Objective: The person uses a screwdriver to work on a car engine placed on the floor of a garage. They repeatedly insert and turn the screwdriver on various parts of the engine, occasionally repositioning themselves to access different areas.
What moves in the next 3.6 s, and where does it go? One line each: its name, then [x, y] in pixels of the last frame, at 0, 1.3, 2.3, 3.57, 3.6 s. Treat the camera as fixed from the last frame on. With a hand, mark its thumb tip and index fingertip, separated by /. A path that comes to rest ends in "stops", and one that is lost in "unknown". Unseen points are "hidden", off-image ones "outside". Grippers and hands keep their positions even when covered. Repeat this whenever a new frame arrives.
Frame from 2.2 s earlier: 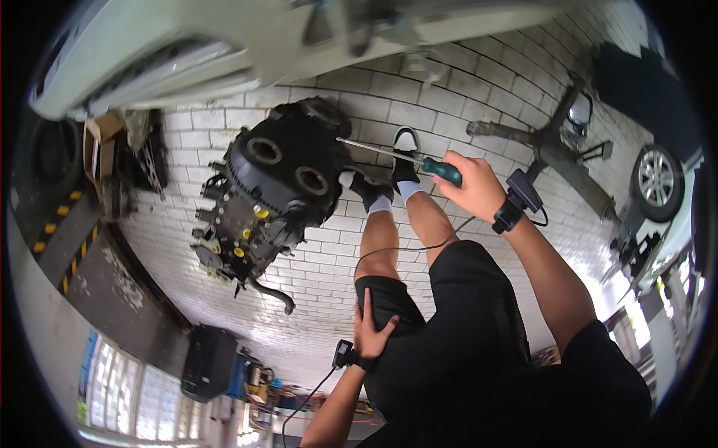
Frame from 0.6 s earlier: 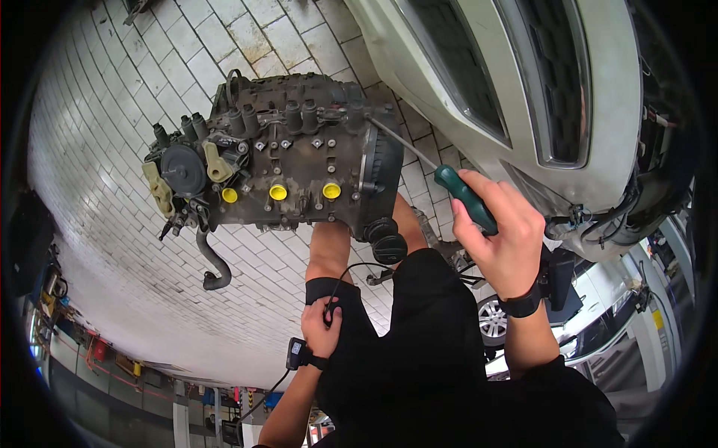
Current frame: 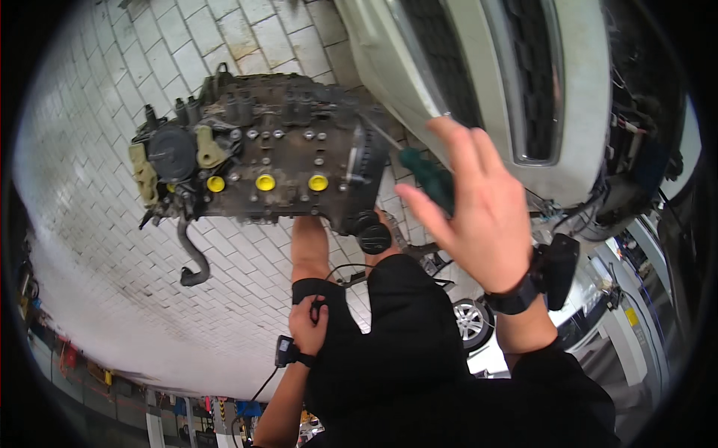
green-handled screwdriver: [408, 157] [419, 159] [408, 159] [398, 146] [397, 146]
left hand: [325, 308]/[321, 300] [329, 307]/[326, 302] [271, 272]/[268, 250] [188, 243]/[192, 232] [189, 243]/[193, 232]
right hand: [412, 183]/[438, 152] [408, 189]/[433, 148] [408, 187]/[423, 152] [428, 179]/[423, 154] [428, 179]/[423, 154]

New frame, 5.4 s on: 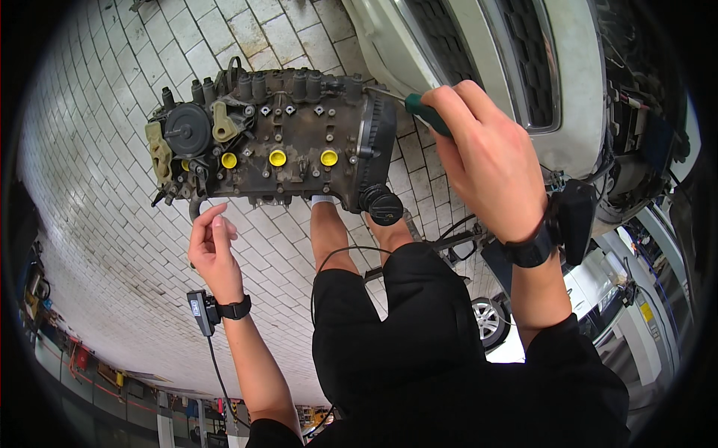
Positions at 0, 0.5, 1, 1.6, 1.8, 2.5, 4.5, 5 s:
green-handled screwdriver: [412, 103] [411, 104] [404, 109] [449, 98] [459, 102] [155, 374] hidden [101, 406]
right hand: [451, 131]/[441, 110] [449, 132]/[440, 112] [413, 127]/[439, 115] [424, 105]/[450, 95] [460, 111]/[471, 102] [179, 393]/[187, 373] unknown

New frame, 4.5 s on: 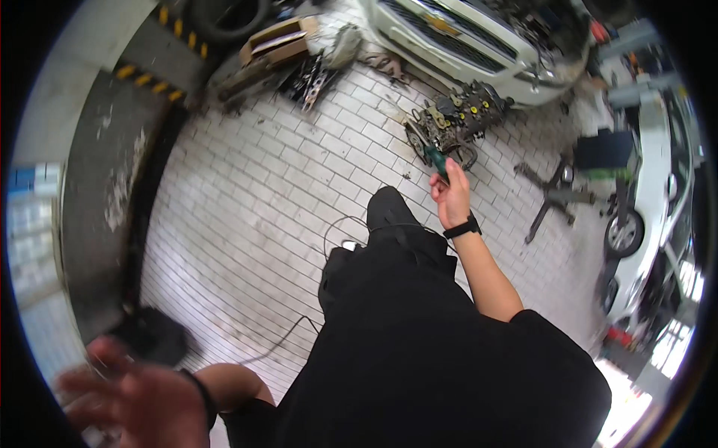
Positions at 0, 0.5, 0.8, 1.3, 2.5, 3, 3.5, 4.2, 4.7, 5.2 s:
green-handled screwdriver: [430, 150] [485, 124] [484, 117] [455, 165] [461, 133] [470, 142] [550, 130] [396, 115] [384, 113] [387, 126]
right hand: [452, 161]/[442, 164] [484, 137]/[473, 132] [479, 126]/[471, 123] [444, 167]/[440, 168] [451, 133]/[445, 133] [456, 139]/[453, 141] [532, 128]/[532, 132] [384, 115]/[390, 119] [373, 103]/[380, 103] [380, 118]/[384, 115]

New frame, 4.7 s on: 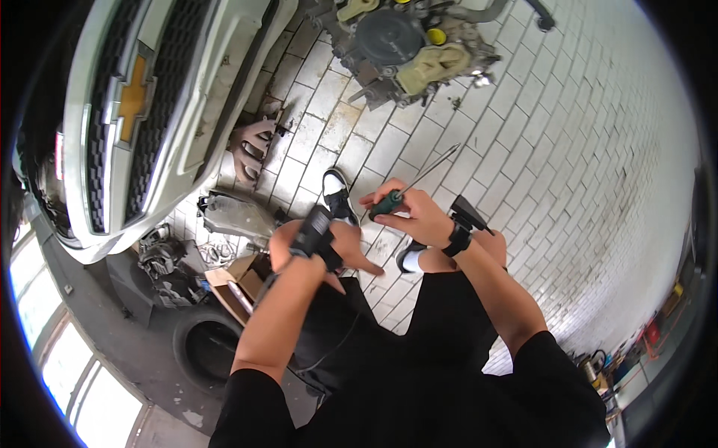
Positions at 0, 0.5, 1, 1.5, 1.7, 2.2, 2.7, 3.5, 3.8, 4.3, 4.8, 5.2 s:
green-handled screwdriver: [404, 192] [397, 151] [386, 135] [386, 146] [398, 149] [416, 154] [427, 147] stops
left hand: [380, 277]/[342, 255] [365, 129]/[370, 123] [382, 134]/[380, 130] [393, 130]/[385, 132] [407, 132]/[400, 136] [420, 132]/[414, 142] [421, 121]/[419, 133] [420, 119]/[421, 133] [416, 120]/[418, 135] [423, 131]/[426, 137] [425, 135]/[426, 140] [426, 137]/[425, 143]
right hand: [380, 219]/[378, 203] [380, 163]/[372, 155] [377, 180]/[368, 170] [374, 179]/[374, 178] [388, 181]/[386, 181] [416, 190]/[413, 190] [429, 175]/[441, 165] [438, 163]/[429, 174] [431, 168]/[430, 169] [435, 161]/[432, 159] [438, 159]/[435, 166] [439, 161]/[434, 169]

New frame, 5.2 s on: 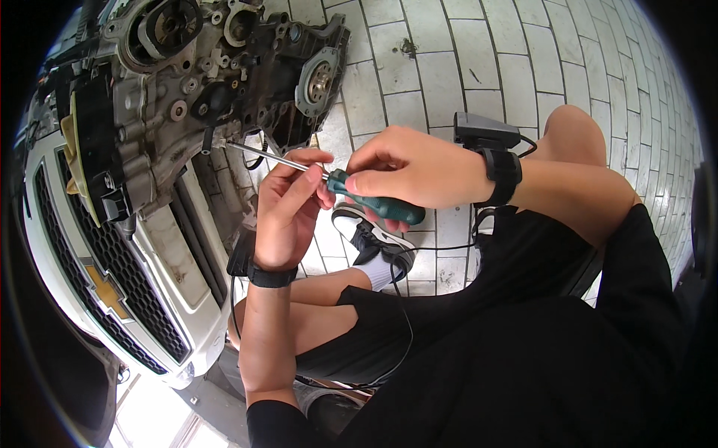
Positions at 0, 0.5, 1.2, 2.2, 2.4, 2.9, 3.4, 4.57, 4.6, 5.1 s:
green-handled screwdriver: [328, 177] [327, 182] [332, 175] [328, 186] [324, 189] [326, 187] [327, 182] [326, 169] [327, 168] [321, 161]
left hand: [309, 165]/[323, 170] [318, 167]/[329, 164] [335, 186]/[341, 167] [338, 191]/[342, 166] [334, 193]/[339, 182] [333, 193]/[343, 178] [335, 187]/[345, 169] [348, 168]/[344, 171] [346, 168]/[344, 170] [319, 177]/[337, 138]
right hand: [348, 193]/[365, 203] [349, 195]/[369, 213] [369, 229]/[385, 210] [360, 228]/[381, 212] [357, 230]/[386, 213] [356, 221]/[383, 220] [361, 218]/[392, 220] [385, 226]/[365, 200] [384, 226]/[365, 198] [402, 206]/[397, 187]

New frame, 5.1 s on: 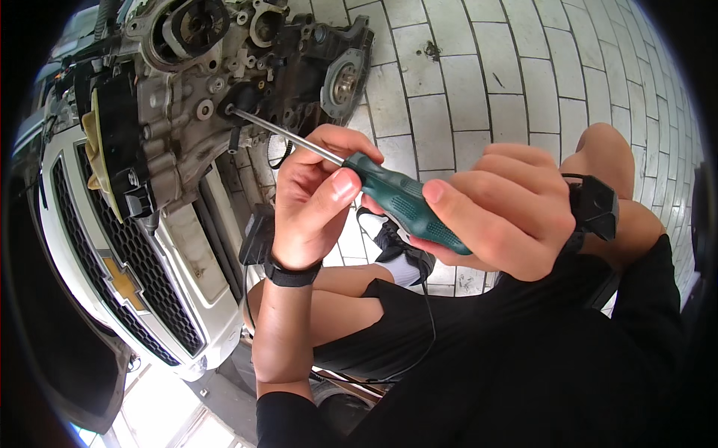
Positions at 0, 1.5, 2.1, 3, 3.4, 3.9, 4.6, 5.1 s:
green-handled screwdriver: [350, 166] [365, 145] [364, 144] [368, 137] [367, 154] [370, 153] [380, 132] [379, 131]
left hand: [349, 181]/[366, 143] [372, 150]/[381, 133] [378, 153]/[384, 148] [383, 147]/[380, 126] [360, 142]/[372, 134] [392, 150]/[387, 156] [388, 118]/[387, 135] [383, 112]/[382, 134]
right hand: [429, 212]/[426, 193] [435, 193]/[400, 109] [435, 203]/[414, 124] [434, 196]/[428, 137] [427, 202]/[416, 165] [433, 206]/[418, 168] [434, 179]/[406, 136] [430, 174]/[399, 129]

